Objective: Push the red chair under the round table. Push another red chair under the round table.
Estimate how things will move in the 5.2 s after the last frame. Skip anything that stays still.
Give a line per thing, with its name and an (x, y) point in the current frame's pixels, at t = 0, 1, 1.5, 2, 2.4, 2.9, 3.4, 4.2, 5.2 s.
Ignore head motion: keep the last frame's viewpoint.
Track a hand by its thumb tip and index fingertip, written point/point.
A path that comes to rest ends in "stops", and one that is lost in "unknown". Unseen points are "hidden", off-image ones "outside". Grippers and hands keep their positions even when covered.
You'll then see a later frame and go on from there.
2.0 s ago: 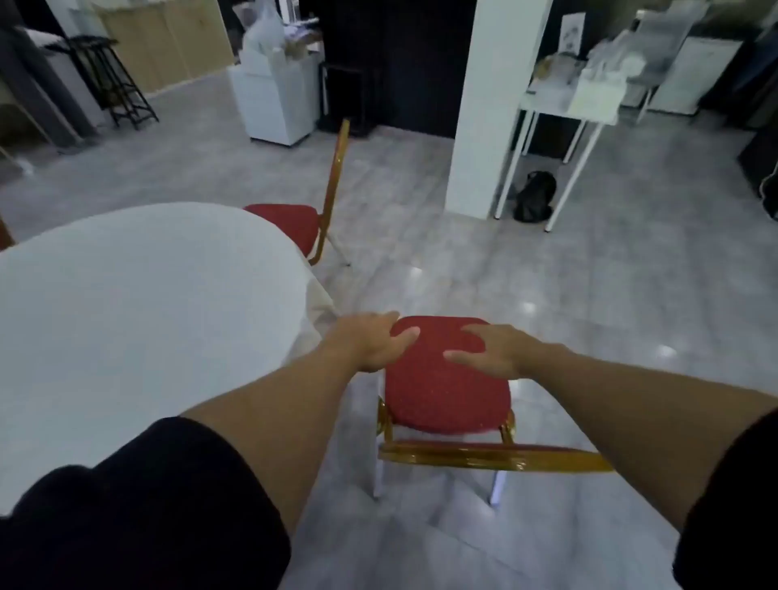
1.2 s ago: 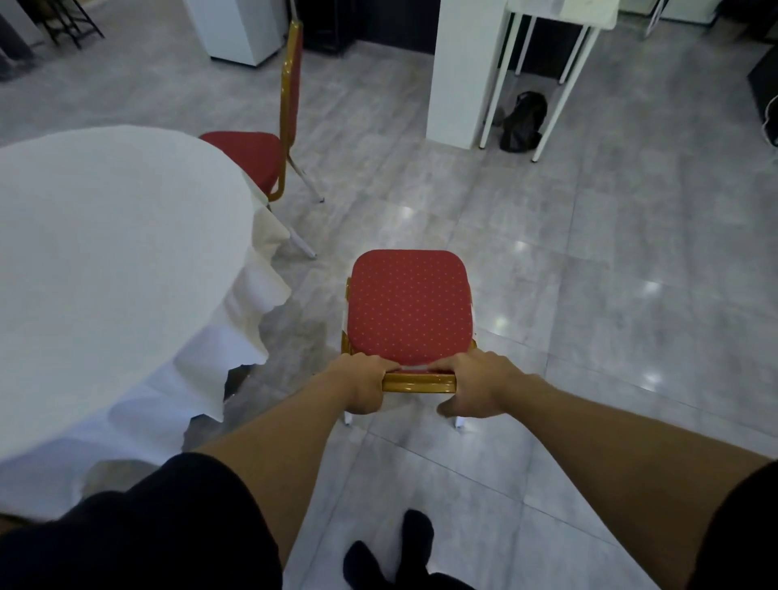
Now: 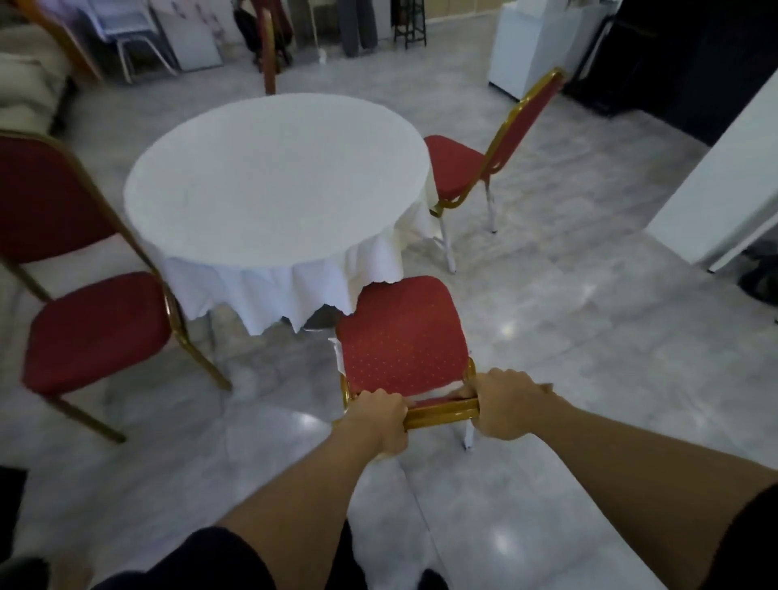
red chair with gold frame: (405, 362) (342, 320) (349, 313) (399, 300) stops
red chair with gold frame: (472, 164) (472, 164) (472, 164) (472, 164) (472, 164) (472, 164) (472, 164) (469, 145) (475, 150)
left hand: (396, 429)/(396, 429) (314, 339)/(338, 328) (366, 304)/(346, 296) (438, 181)/(420, 166) (551, 123)/(520, 118) (587, 83)/(556, 86) (586, 54)/(557, 62) (561, 74)/(532, 78) (556, 87)/(548, 95)
right hand: (468, 406)/(457, 402) (386, 306)/(379, 305) (365, 314)/(371, 298) (464, 187)/(475, 164) (567, 132)/(576, 121) (594, 104)/(604, 94) (592, 72)/(601, 61) (570, 74)/(555, 57) (556, 85)/(548, 97)

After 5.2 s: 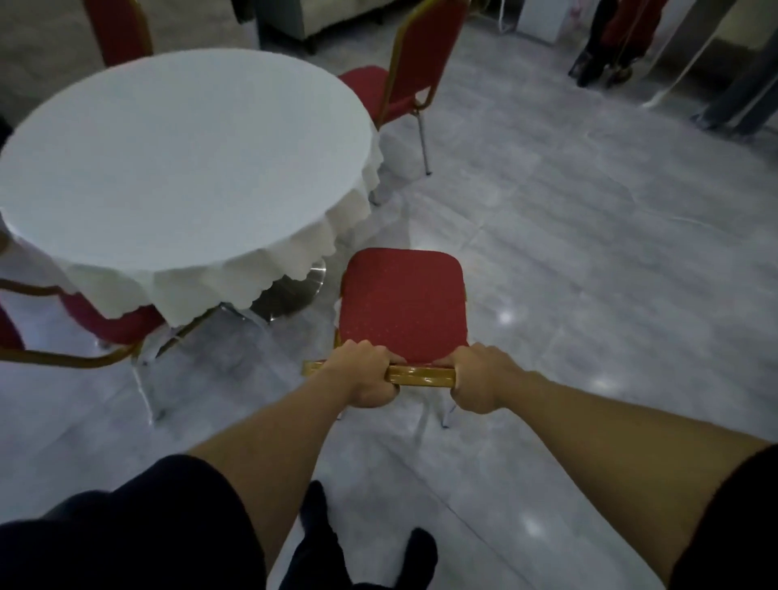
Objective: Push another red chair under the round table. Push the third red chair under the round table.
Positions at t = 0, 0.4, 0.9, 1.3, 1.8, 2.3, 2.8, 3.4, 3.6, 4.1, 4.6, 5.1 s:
red chair with gold frame: (404, 326) (368, 352) (364, 357) (358, 323) (351, 294) (362, 275) (375, 257) (407, 240) stops
red chair with gold frame: (395, 85) (395, 85) (395, 85) (395, 85) (395, 85) (395, 85) (395, 85) (395, 85) (395, 85) (395, 85) (395, 85) (396, 52)
left hand: (392, 384)/(406, 380) (417, 436)/(418, 424) (419, 442)/(422, 423) (410, 373)/(419, 347) (414, 289)/(416, 274) (434, 247)/(427, 246) (475, 197)/(447, 224) (443, 41)/(415, 47) (462, 2)/(438, 13) outside outside outside/(430, 2)
right hand: (458, 387)/(428, 384) (476, 401)/(427, 400) (476, 396)/(439, 403) (460, 331)/(424, 338) (450, 256)/(416, 262) (459, 217)/(433, 228) (467, 212)/(437, 214) (455, 49)/(448, 50) (475, 5)/(471, 7) outside outside outside

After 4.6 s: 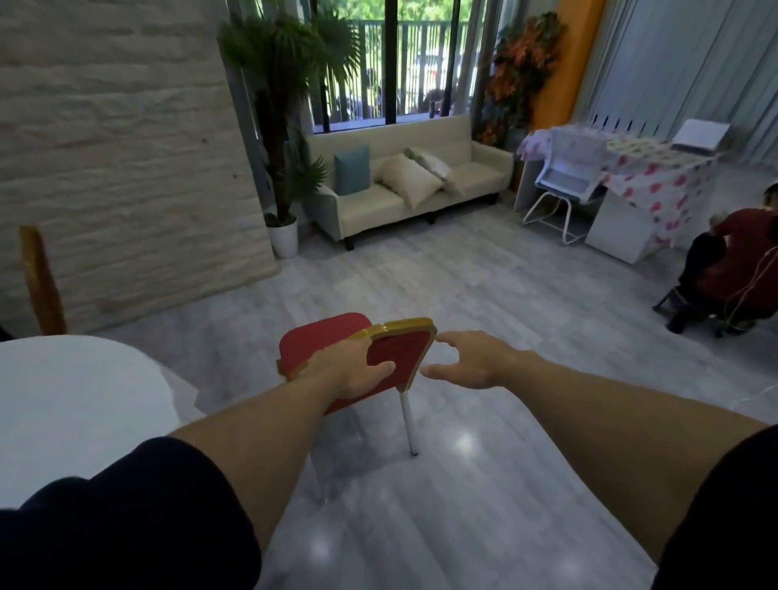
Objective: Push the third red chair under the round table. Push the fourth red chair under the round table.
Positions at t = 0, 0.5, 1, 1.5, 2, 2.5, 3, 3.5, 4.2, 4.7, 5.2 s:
red chair with gold frame: (353, 355) (345, 356) (344, 361) (338, 359) (330, 374) (325, 412) (281, 414) (256, 425) (236, 414) (237, 394) (237, 394)
left hand: (395, 362)/(377, 343) (374, 350)/(355, 341) (344, 355)/(353, 354) (348, 345)/(353, 343) (396, 343)/(397, 346) (418, 335)/(407, 343) (364, 328)/(359, 339) (321, 327)/(320, 334) (294, 307)/(292, 322) (277, 268)/(249, 307) (172, 228)/(134, 251)
right hand: (419, 368)/(437, 333) (381, 351)/(387, 325) (377, 342)/(374, 347) (383, 334)/(378, 341) (412, 316)/(412, 322) (407, 301)/(402, 318) (351, 301)/(344, 317) (307, 304)/(303, 312) (271, 290)/(271, 296) (279, 263)/(253, 295) (179, 232)/(137, 239)

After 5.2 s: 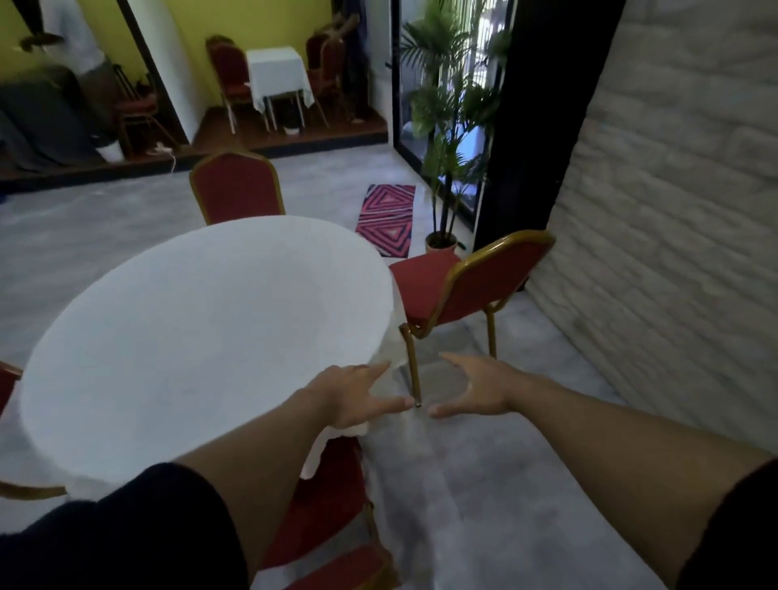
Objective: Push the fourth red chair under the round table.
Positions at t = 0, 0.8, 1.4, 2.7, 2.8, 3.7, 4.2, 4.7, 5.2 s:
red chair with gold frame: (452, 290) (452, 290) (459, 272) (446, 275) (443, 274) (457, 295) (434, 300) (428, 302) (432, 292)
left hand: (414, 400)/(389, 357) (558, 267)/(515, 256) (509, 254)/(492, 251) (509, 248)/(506, 254) (510, 245)/(509, 248) (536, 231)/(529, 236) (504, 224)/(499, 232) (495, 225)/(484, 236) (499, 200)/(479, 230)
right hand: (426, 412)/(440, 349) (563, 288)/(561, 249) (521, 246)/(513, 221) (519, 232)/(507, 241) (520, 229)/(510, 238) (530, 217)/(525, 224) (491, 214)/(483, 224) (481, 214)/(475, 224) (502, 205)/(477, 224)

